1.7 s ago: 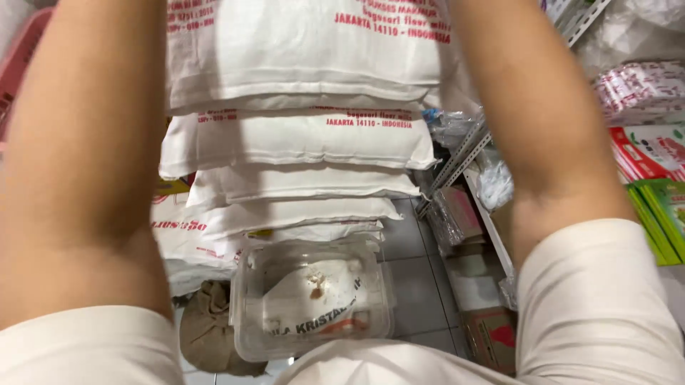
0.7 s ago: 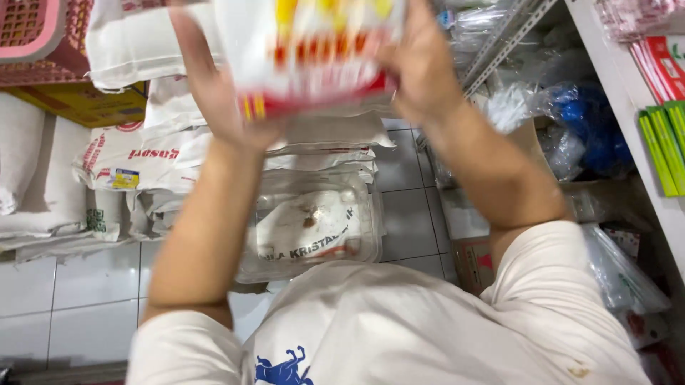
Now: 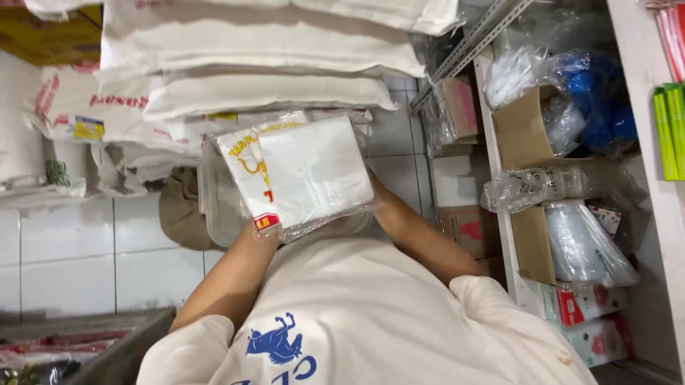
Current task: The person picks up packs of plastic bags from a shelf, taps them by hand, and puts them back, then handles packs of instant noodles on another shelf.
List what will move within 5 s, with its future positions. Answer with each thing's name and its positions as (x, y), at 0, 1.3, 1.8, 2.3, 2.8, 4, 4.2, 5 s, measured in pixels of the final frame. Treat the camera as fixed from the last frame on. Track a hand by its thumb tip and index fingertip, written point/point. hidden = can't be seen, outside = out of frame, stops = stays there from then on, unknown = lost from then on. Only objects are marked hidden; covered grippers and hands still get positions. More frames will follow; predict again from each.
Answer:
Tiger plastic bag pack: (300, 174) (206, 198) (242, 190) (260, 193) (257, 190) (406, 215) (412, 217) (682, 354)
left hand: (268, 153)/(304, 136) (187, 187)/(216, 163) (235, 190)/(256, 167) (249, 175)/(278, 155) (257, 165)/(292, 150) (378, 224)/(378, 180) (401, 258)/(413, 215) (596, 294)/(609, 282)
right hand: (323, 171)/(318, 156) (321, 193)/(322, 190) (262, 221)/(252, 187) (255, 198)/(263, 147) (280, 187)/(300, 139) (396, 194)/(395, 170) (415, 207)/(426, 190) (656, 370)/(671, 355)

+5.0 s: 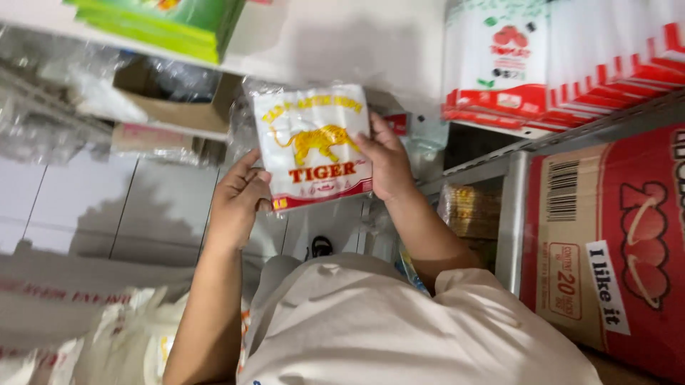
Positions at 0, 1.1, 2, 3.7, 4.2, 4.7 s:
Tiger plastic bag pack: (314, 143) (389, 26) outside stops
left hand: (267, 175)/(267, 149) (358, 49)/(356, 21) (188, 259)/(157, 242) outside outside outside
right hand: (355, 136)/(353, 109) (371, 45)/(384, 3) (274, 145)/(260, 128) unknown

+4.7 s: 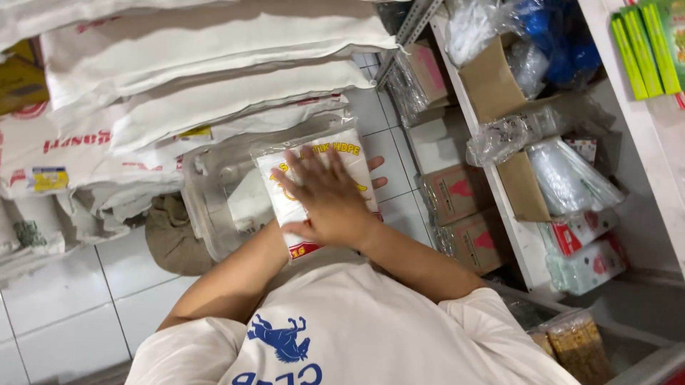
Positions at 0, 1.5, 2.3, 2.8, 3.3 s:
Tiger plastic bag pack: (318, 190) (617, 202) outside outside outside
left hand: (292, 157)/(341, 135) (616, 199)/(632, 147) outside outside outside
right hand: (286, 229)/(278, 169) (627, 194)/(584, 157) outside outside outside

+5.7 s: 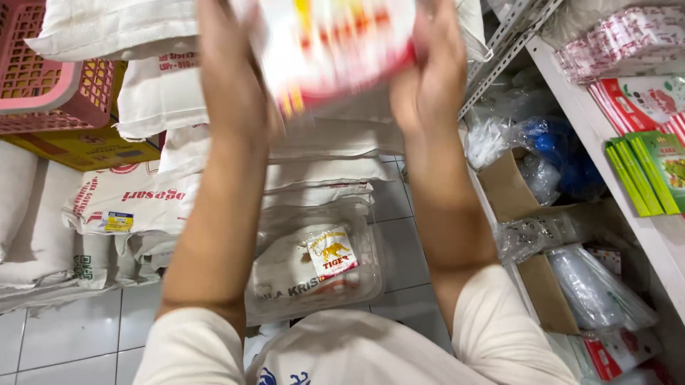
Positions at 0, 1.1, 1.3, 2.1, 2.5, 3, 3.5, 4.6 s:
Tiger plastic bag pack: (334, 32) (526, 292) (517, 285) (627, 329) outside outside outside outside
left hand: (268, 27)/outside (520, 255)/(549, 260) (541, 264)/(558, 246) (629, 333)/(675, 311) outside outside outside (529, 234)/(540, 206)
right hand: (414, 19)/outside (496, 328)/(517, 269) (545, 283)/(583, 246) (657, 328)/(641, 293) outside/(659, 302) outside outside (613, 286)/(618, 273)

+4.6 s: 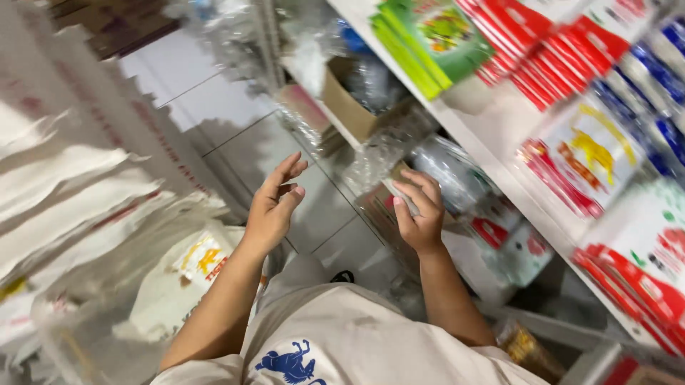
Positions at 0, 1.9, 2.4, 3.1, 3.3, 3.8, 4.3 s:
Tiger plastic bag pack: hidden outside (114, 223) (324, 200) (346, 195) (409, 186) (488, 204)
left hand: (299, 191)/(297, 155) outside (48, 230)/(128, 182) (264, 182)/(316, 162) (291, 175)/(347, 159) (364, 163)/(410, 153) (494, 240)/(513, 183)
right hand: (399, 198)/(396, 183) outside (189, 216)/(193, 162) (296, 236)/(306, 173) (353, 200)/(391, 140) (411, 209)/(450, 152) (510, 179)/(464, 150)

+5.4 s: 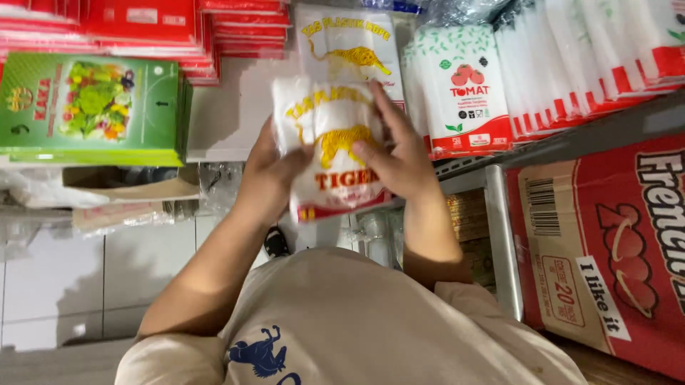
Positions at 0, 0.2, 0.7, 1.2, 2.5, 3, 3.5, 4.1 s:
Tiger plastic bag pack: (332, 148) (357, 83) (354, 44) (359, 71) stops
left hand: (307, 153)/(303, 110) (325, 80)/(309, 32) (349, 83)/(321, 30) (309, 161)/(292, 115) unknown
right hand: (357, 145)/(375, 84) (392, 76)/(411, 23) (381, 54)/(398, 12) (333, 144)/(332, 109) outside unknown

